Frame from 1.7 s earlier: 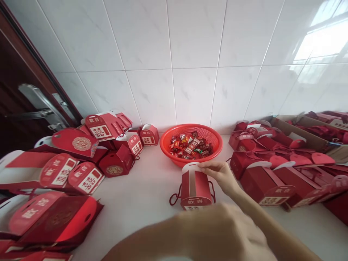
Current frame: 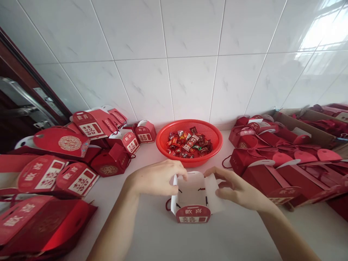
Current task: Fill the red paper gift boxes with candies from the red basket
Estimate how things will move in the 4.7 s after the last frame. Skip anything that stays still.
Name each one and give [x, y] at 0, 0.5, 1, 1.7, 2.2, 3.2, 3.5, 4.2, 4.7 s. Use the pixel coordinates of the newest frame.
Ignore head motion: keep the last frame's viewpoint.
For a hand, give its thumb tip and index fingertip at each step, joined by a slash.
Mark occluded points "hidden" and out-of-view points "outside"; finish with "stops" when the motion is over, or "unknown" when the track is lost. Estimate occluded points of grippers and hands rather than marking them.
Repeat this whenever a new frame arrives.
red gift box with white lining: [192, 199] [185, 192] stops
orange and white candy: hidden hidden hidden hidden hidden [184, 139] [181, 136] [182, 134] [187, 126]
left hand: [172, 188]/[185, 184] [173, 183]/[182, 170] [182, 165]/[183, 162] [178, 161]/[180, 154] [182, 161]/[187, 155] [180, 145]/[189, 137] [184, 141]/[183, 138] [186, 137]/[183, 135] [189, 129]/[187, 127]
right hand: [219, 191]/[206, 180] [207, 182]/[198, 174] [213, 166]/[209, 163] [205, 146]/[203, 146] [201, 145]/[199, 146] [202, 144]/[199, 146] [201, 145]/[200, 146] [200, 133]/[199, 134] [203, 131]/[202, 130]

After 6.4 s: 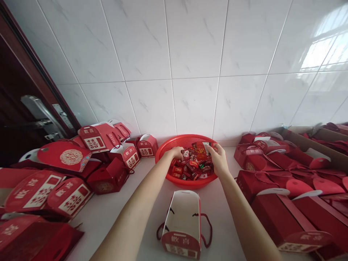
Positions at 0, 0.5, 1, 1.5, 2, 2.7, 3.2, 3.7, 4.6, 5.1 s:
red candy with white pattern: hidden hidden hidden hidden [188, 157] [191, 156] [193, 134] [197, 147] [195, 147] [195, 145]
left hand: [185, 156]/[184, 154] [192, 157]/[191, 158] [194, 154]/[191, 156] [189, 168]/[188, 164] [187, 164]/[189, 161] [188, 158]/[192, 154] [191, 140]/[191, 133] [193, 148]/[195, 151] [195, 145]/[193, 139] [198, 148]/[196, 143]
right hand: [204, 143]/[209, 148] [205, 143]/[208, 147] [206, 142]/[209, 147] [212, 142]/[212, 145] [212, 142]/[213, 146] [211, 142]/[211, 144] [206, 143]/[208, 144] [204, 143]/[200, 144] [196, 151]/[196, 148] [195, 149]/[196, 149]

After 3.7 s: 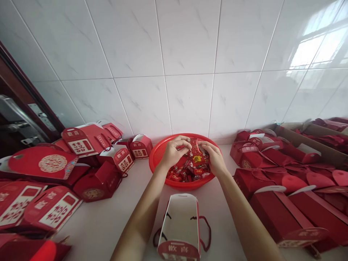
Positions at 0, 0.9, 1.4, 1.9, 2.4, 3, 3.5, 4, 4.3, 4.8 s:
red candy with white pattern: [194, 146] [192, 146] [191, 145] [191, 145] [193, 145] [196, 145] [184, 153] hidden hidden hidden
left hand: [190, 148]/[191, 151] [191, 145]/[190, 139] [195, 148]/[192, 143] [193, 146]/[192, 141] [190, 147]/[189, 145] [188, 148]/[191, 150] [178, 148]/[181, 153] unknown
right hand: [201, 143]/[196, 144] [193, 151]/[193, 147] [192, 150]/[192, 149] [192, 150]/[194, 153] [197, 145]/[196, 149] [199, 144]/[199, 147] [201, 144]/[200, 143] [201, 146]/[199, 144] [202, 149]/[200, 138] [201, 149]/[207, 133]

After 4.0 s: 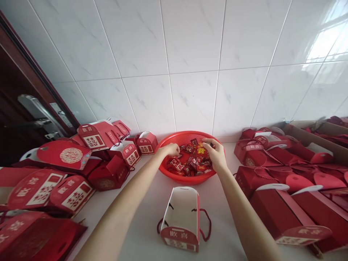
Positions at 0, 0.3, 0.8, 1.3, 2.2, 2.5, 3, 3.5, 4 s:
right hand: [204, 143]/[202, 141] [204, 146]/[203, 135] [204, 146]/[210, 130] [203, 146]/[211, 131] [203, 146]/[209, 132] [203, 146]/[209, 132] [202, 147]/[208, 134] stops

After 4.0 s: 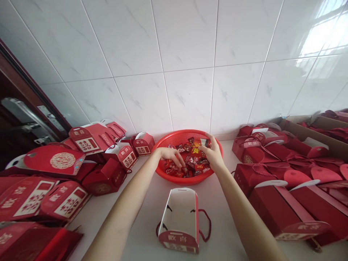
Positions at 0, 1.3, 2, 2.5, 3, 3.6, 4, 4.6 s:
white and red candy: hidden hidden hidden [182, 151] [182, 148] [184, 149] [186, 139] [187, 142]
left hand: [182, 168]/[183, 164] [180, 149]/[179, 149] [194, 169]/[198, 167] [183, 156]/[187, 157] [181, 154]/[187, 148] [184, 152]/[187, 148] [190, 140]/[188, 140] [184, 139]/[186, 151]
right hand: [199, 146]/[203, 133] [199, 146]/[203, 132] [201, 145]/[205, 133] [202, 143]/[207, 133] [202, 144]/[206, 133] [201, 144]/[206, 133] [200, 144]/[198, 135] [188, 140]/[188, 146]

